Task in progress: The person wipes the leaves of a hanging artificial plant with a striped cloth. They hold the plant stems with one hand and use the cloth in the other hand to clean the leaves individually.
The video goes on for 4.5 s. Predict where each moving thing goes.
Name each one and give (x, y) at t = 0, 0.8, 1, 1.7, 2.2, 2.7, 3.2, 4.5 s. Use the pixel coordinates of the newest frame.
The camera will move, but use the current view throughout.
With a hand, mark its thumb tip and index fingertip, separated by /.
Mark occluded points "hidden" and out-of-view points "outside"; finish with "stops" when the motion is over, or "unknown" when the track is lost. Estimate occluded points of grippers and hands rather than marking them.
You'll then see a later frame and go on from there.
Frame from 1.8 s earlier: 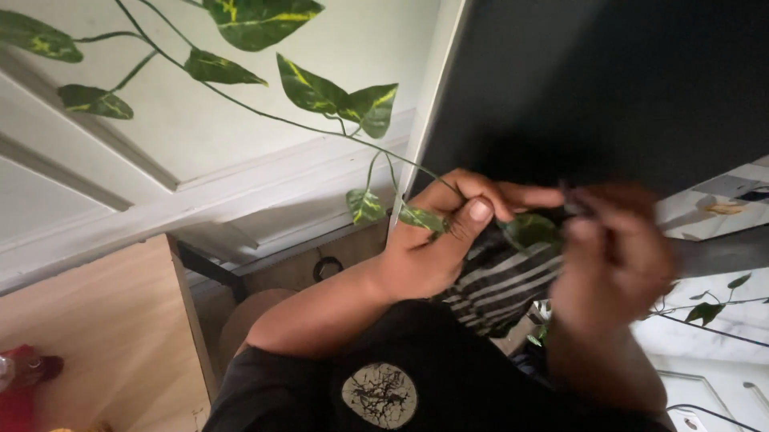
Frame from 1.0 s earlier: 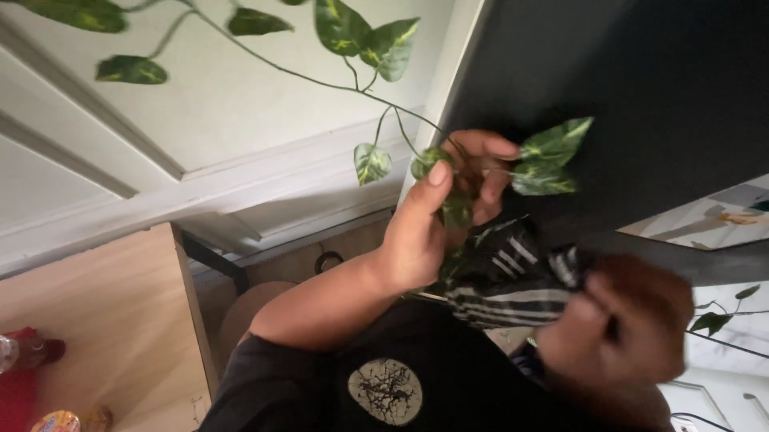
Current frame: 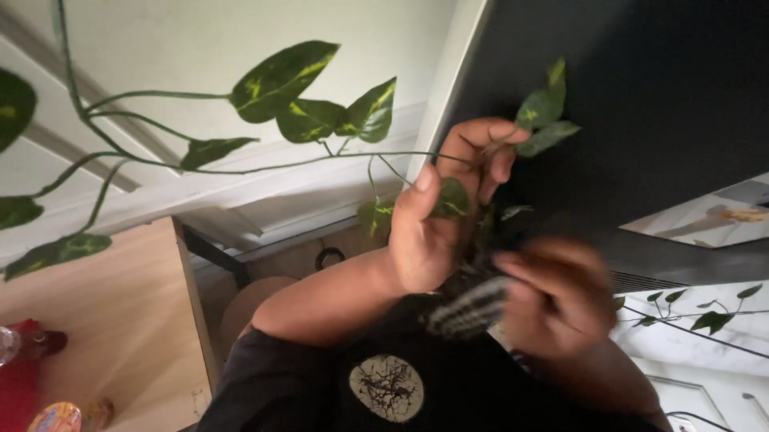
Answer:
black and white striped cloth: (469, 302) (519, 236) (519, 241) (563, 231) (511, 255) (557, 313) (447, 302) (541, 276)
artificial leafy vine: (373, 154) (400, 193) (406, 188) (409, 215) (378, 235) (358, 161) (364, 157) (387, 122)
left hand: (430, 174)/(512, 135) (501, 169)/(517, 136) (520, 165)/(517, 126) (539, 232)/(534, 169) (522, 245)/(527, 186) (525, 165)/(496, 111) (532, 169)/(514, 100) (485, 183)/(494, 160)
right hand: (518, 279)/(508, 260) (567, 178)/(575, 172) (577, 208)/(587, 207) (643, 176)/(647, 182) (495, 280)/(584, 216) (598, 288)/(570, 229) (483, 246)/(492, 221) (589, 257)/(629, 224)

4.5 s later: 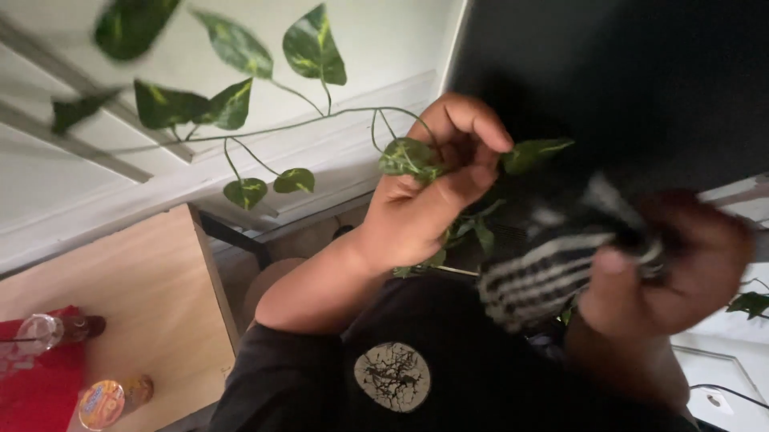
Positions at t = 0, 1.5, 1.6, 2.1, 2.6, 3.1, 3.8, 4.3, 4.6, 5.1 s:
black and white striped cloth: (555, 270) (511, 277) (522, 260) (484, 218) (445, 247) (476, 283) (462, 328) (426, 305) (436, 292) (478, 297)
artificial leafy vine: (373, 110) (415, 286) (427, 260) (399, 227) (402, 197) (471, 235) (462, 275) (433, 250) (456, 243) (356, 190)
left hand: (487, 175)/(497, 149) (522, 192)/(518, 174) (523, 184)/(518, 170) (418, 98)/(423, 98) (378, 153)/(381, 152) (467, 206)/(469, 195) (477, 191)/(475, 206) (444, 171)/(447, 186) (441, 177)/(451, 190) (396, 152)/(408, 156)
right hand: (610, 251)/(659, 211) (542, 213)/(553, 204) (540, 204)/(556, 196) (493, 177)/(514, 170) (476, 188)/(495, 188) (501, 233)/(526, 228) (485, 265)/(489, 263) (455, 237)/(462, 235) (486, 232)/(489, 236) (521, 244)/(535, 248)

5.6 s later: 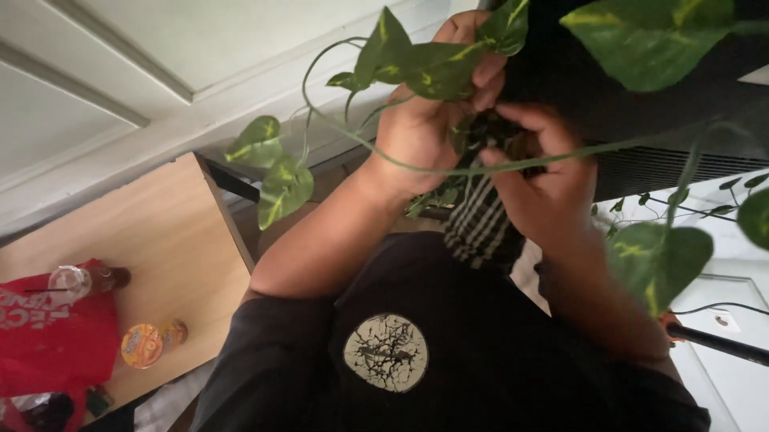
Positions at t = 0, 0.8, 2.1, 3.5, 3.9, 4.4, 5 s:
black and white striped cloth: (483, 214) (506, 212) (469, 220) (515, 216) (501, 228) (500, 223) (503, 218)
artificial leafy vine: (421, 74) (503, 126) (494, 106) (411, 94) (450, 105) (411, 97) (435, 105)
left hand: (469, 58)/(497, 36) (489, 121)/(510, 101) (466, 76)/(485, 72) (423, 56)/(431, 50) (415, 50)/(445, 44) (468, 179)/(488, 130) (470, 135)/(479, 130)
right hand: (488, 150)/(503, 119) (528, 129)/(535, 146) (481, 166)/(492, 159) (488, 175)/(510, 106) (486, 178)/(489, 172) (505, 161)/(504, 162) (531, 163)/(547, 161)

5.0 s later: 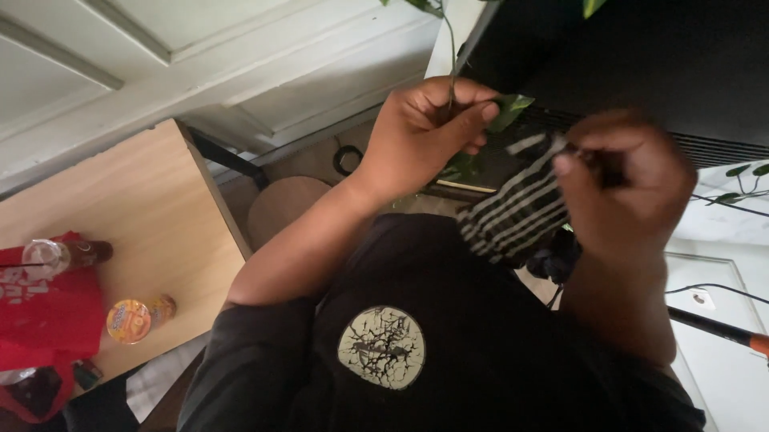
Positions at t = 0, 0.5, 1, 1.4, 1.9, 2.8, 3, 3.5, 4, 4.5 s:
black and white striped cloth: (519, 206) (504, 199) (499, 201) (507, 200) (519, 197) (501, 215) (496, 207) (502, 206) (488, 210) (452, 222)
artificial leafy vine: (454, 78) (477, 75) (476, 73) (477, 69) (475, 64) (450, 72) (447, 73) (464, 66) (440, 66) (450, 67)
left hand: (491, 115)/(502, 108) (488, 141)/(530, 125) (493, 133)/(529, 121) (497, 134)/(531, 119) (505, 135)/(532, 114) (483, 96)/(500, 80) (481, 101)/(498, 85) (487, 127)/(498, 111) (453, 77)/(491, 72) (462, 85)/(506, 90)
right hand: (554, 147)/(574, 146) (521, 133)/(538, 135) (523, 134)/(547, 128) (530, 129)/(557, 123) (546, 126)/(568, 119) (497, 163)/(523, 102) (505, 147)/(507, 148) (514, 138)/(516, 140) (526, 150)/(543, 151) (465, 181)/(463, 176)

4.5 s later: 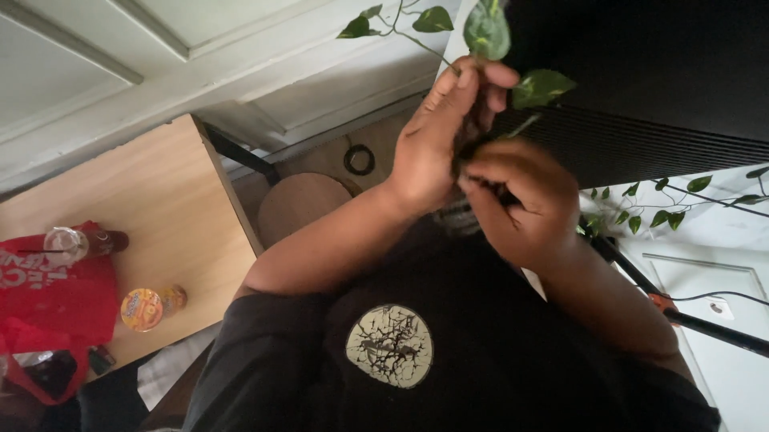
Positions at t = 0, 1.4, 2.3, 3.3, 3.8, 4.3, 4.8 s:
black and white striped cloth: (457, 214) (438, 206) (510, 202) (508, 199) (498, 202) (515, 220) (483, 218)
artificial leafy vine: (457, 58) (427, 46) (412, 49) (427, 91) (433, 94) (423, 96) (418, 104)
left hand: (467, 75)/(512, 81) (400, 25)/(433, 33) (470, 126)/(508, 74) (502, 156)/(533, 117) (502, 157)/(525, 150) (473, 95)/(510, 100) (476, 119)/(506, 131)
right hand: (470, 172)/(469, 168) (458, 179)/(452, 169) (517, 138)/(518, 137) (518, 144)/(545, 135) (521, 141)/(545, 134) (539, 163)/(571, 153) (502, 149)/(514, 136)

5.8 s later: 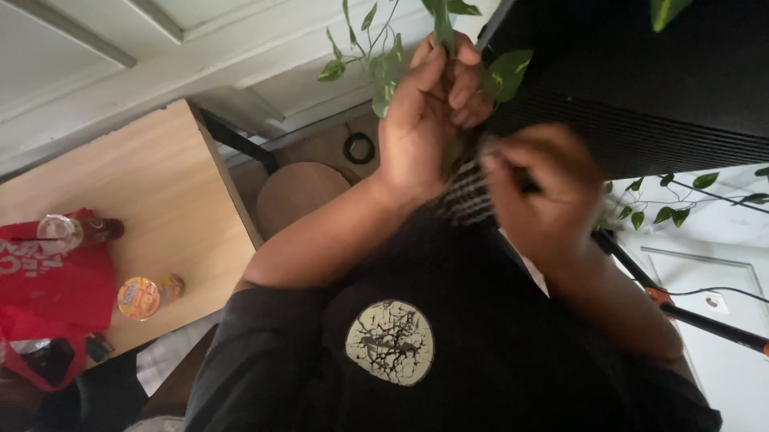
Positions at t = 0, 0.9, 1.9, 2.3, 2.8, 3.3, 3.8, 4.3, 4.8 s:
black and white striped cloth: (469, 194) (466, 180) (477, 207) (491, 200) (511, 206) (496, 214) (472, 242) (503, 187) (502, 182)
artificial leafy vine: (415, 58) (434, 51) (428, 58) (413, 102) (445, 109) (427, 109) (403, 63) (431, 85) (438, 72)
left hand: (439, 52)/(473, 63) (404, 28)/(444, 42) (415, 63)/(458, 47) (419, 177)/(484, 61) (475, 186)/(500, 92) (512, 154)/(513, 130) (457, 98)/(467, 101) (493, 140)/(510, 150) (488, 136)/(509, 144)
right hand: (490, 155)/(492, 152) (463, 163)/(472, 160) (476, 131)/(470, 113) (507, 126)/(512, 117) (549, 122)/(553, 118) (517, 140)/(519, 133) (470, 207)/(457, 186) (533, 137)/(542, 132) (530, 127)/(545, 125)

